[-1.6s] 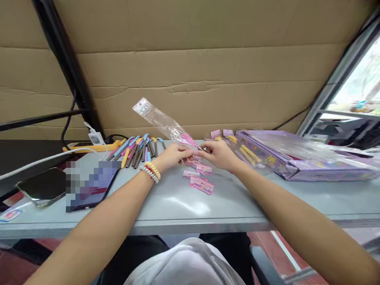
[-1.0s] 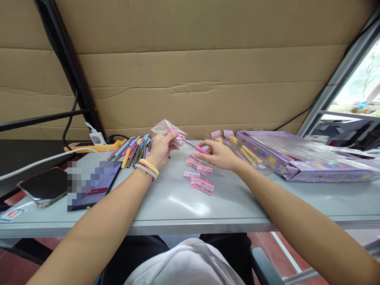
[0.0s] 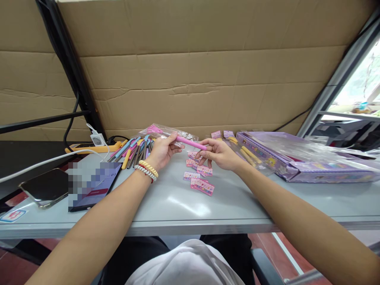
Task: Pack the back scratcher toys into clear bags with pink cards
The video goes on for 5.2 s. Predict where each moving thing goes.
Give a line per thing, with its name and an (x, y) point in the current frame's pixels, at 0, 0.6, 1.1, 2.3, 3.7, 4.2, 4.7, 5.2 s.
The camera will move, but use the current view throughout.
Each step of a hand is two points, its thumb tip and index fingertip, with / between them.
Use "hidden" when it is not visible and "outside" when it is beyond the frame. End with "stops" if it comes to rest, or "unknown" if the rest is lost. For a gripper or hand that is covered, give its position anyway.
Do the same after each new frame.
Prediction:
pink back scratcher: (178, 139) (180, 142) (180, 136) (174, 135) (183, 137) (185, 135) (189, 131) (191, 132)
clear plastic bag: (169, 135) (176, 139) (174, 131) (165, 128) (176, 126) (179, 123) (185, 120) (187, 122)
left hand: (180, 132)/(179, 138) (182, 135)/(181, 142) (199, 151)/(196, 160) (193, 144)/(190, 152) (203, 165)/(195, 170) (204, 160)/(196, 166) (200, 155)/(196, 161) (201, 158)/(195, 164)
right hand: (199, 153)/(197, 148) (202, 158)/(203, 155) (194, 161)/(201, 149) (197, 158)/(193, 156) (194, 165)/(205, 162) (194, 159)/(207, 165) (195, 155)/(210, 162) (194, 161)/(207, 165)

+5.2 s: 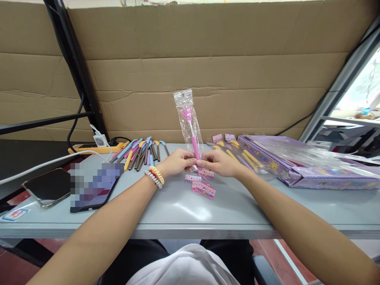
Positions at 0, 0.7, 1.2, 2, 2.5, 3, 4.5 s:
clear plastic bag: (189, 125) (190, 127) (192, 122) (193, 118) (193, 118) (193, 118) (194, 122)

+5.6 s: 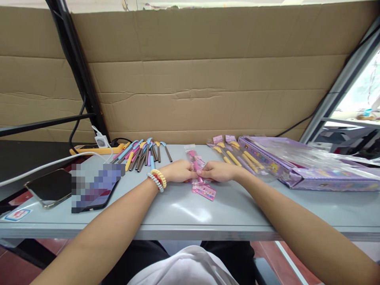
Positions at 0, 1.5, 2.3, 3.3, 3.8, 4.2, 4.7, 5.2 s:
pink back scratcher: (195, 163) (195, 163) (197, 144) (201, 129) (201, 141) (203, 151) (203, 149) (200, 148)
clear plastic bag: (194, 158) (195, 160) (195, 139) (203, 111) (208, 130) (210, 144) (209, 142) (206, 141)
pink printed card: hidden hidden hidden hidden (197, 161) (202, 167) (216, 150) (223, 138)
left hand: (199, 176)/(188, 181) (199, 177)/(188, 181) (199, 159)/(190, 167) (203, 151)/(196, 164) (190, 154)/(185, 165) (189, 160)/(184, 169) (188, 159)/(182, 169) (187, 158)/(180, 168)
right hand: (194, 175)/(212, 178) (194, 175)/(212, 179) (197, 159)/(209, 168) (200, 154)/(207, 165) (198, 174)/(206, 172) (199, 175)/(208, 170) (217, 148)/(222, 152) (223, 140)/(224, 144)

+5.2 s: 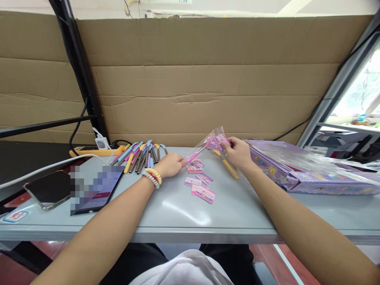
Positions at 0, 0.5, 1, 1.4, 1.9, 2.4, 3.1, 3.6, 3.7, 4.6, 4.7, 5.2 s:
pink back scratcher: (199, 151) (198, 148) (200, 149) (202, 151) (205, 154) (206, 157) (205, 159) (202, 156) stops
clear plastic bag: (205, 144) (204, 141) (206, 143) (208, 145) (211, 148) (211, 153) (210, 156) (209, 152) stops
pink printed card: (222, 141) (205, 159) (212, 147) (222, 140) (230, 138) (232, 138) (231, 139) (233, 138) (233, 138) (233, 141) stops
right hand: (222, 143)/(223, 147) (204, 161)/(207, 165) (211, 148)/(213, 155) (221, 146)/(224, 147) (230, 141)/(234, 145) (231, 144)/(235, 144) (231, 142)/(230, 144) (233, 141)/(235, 143) (233, 141)/(235, 143) (231, 143)/(233, 145) (232, 143)/(236, 146) (231, 144)/(238, 146)

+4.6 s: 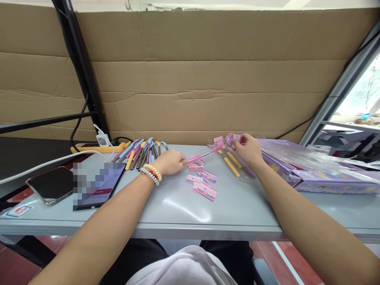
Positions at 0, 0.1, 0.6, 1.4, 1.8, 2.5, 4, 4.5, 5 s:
pink back scratcher: (204, 155) (204, 154) (204, 154) (204, 155) (205, 155) (204, 154) (205, 154) (208, 154) (197, 150)
clear plastic bag: (210, 151) (210, 150) (210, 150) (211, 151) (212, 151) (211, 151) (212, 150) (214, 150) (204, 146)
left hand: (187, 161)/(182, 168) (187, 161)/(182, 167) (188, 160)/(182, 168) (188, 161)/(181, 169) (190, 162)/(183, 169) (188, 161)/(181, 169) (188, 160)/(181, 169) (194, 161)/(181, 171) (181, 151)/(173, 160)
right hand: (233, 141)/(235, 143) (234, 141)/(238, 144) (233, 142)/(240, 144) (239, 143)/(238, 135) (237, 141)/(238, 139) (239, 143)/(236, 138) (235, 142)/(237, 141) (239, 140)/(239, 139) (228, 143)/(237, 143)

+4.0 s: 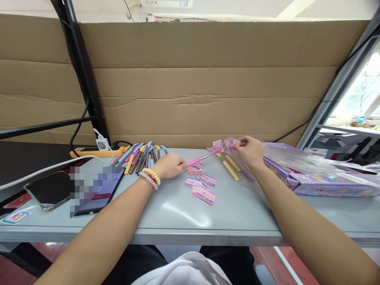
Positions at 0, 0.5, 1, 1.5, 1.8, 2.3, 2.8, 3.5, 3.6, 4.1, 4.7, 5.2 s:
pink back scratcher: (204, 158) (206, 158) (196, 154) (190, 155) (191, 156) (191, 156) (190, 158) (192, 157) (191, 157) (195, 159) (193, 154) (196, 149)
clear plastic bag: (210, 154) (212, 154) (202, 149) (197, 151) (198, 152) (198, 153) (197, 155) (198, 153) (198, 153) (202, 156) (199, 150) (201, 142)
pink printed card: (235, 142) (238, 141) (230, 145) (218, 148) (221, 148) (222, 151) (220, 154) (220, 151) (220, 151) (226, 153) (220, 145) (216, 132)
left hand: (187, 164)/(181, 172) (193, 165)/(180, 175) (180, 155)/(172, 164) (179, 153)/(173, 161) (179, 154)/(173, 161) (178, 154)/(172, 160) (179, 154)/(173, 161) (181, 154)/(173, 162) (181, 154)/(173, 162) (181, 156)/(175, 163) (180, 152)/(175, 160) (187, 150)/(184, 161)
right hand: (233, 146)/(235, 144) (237, 144)/(237, 143) (227, 147)/(235, 146) (226, 144)/(227, 144) (227, 145)/(230, 141) (223, 150)/(223, 147) (221, 156)/(222, 151) (221, 154)/(222, 151) (220, 152)/(221, 152) (219, 157)/(225, 158) (216, 149)/(222, 145) (199, 168)/(198, 146)

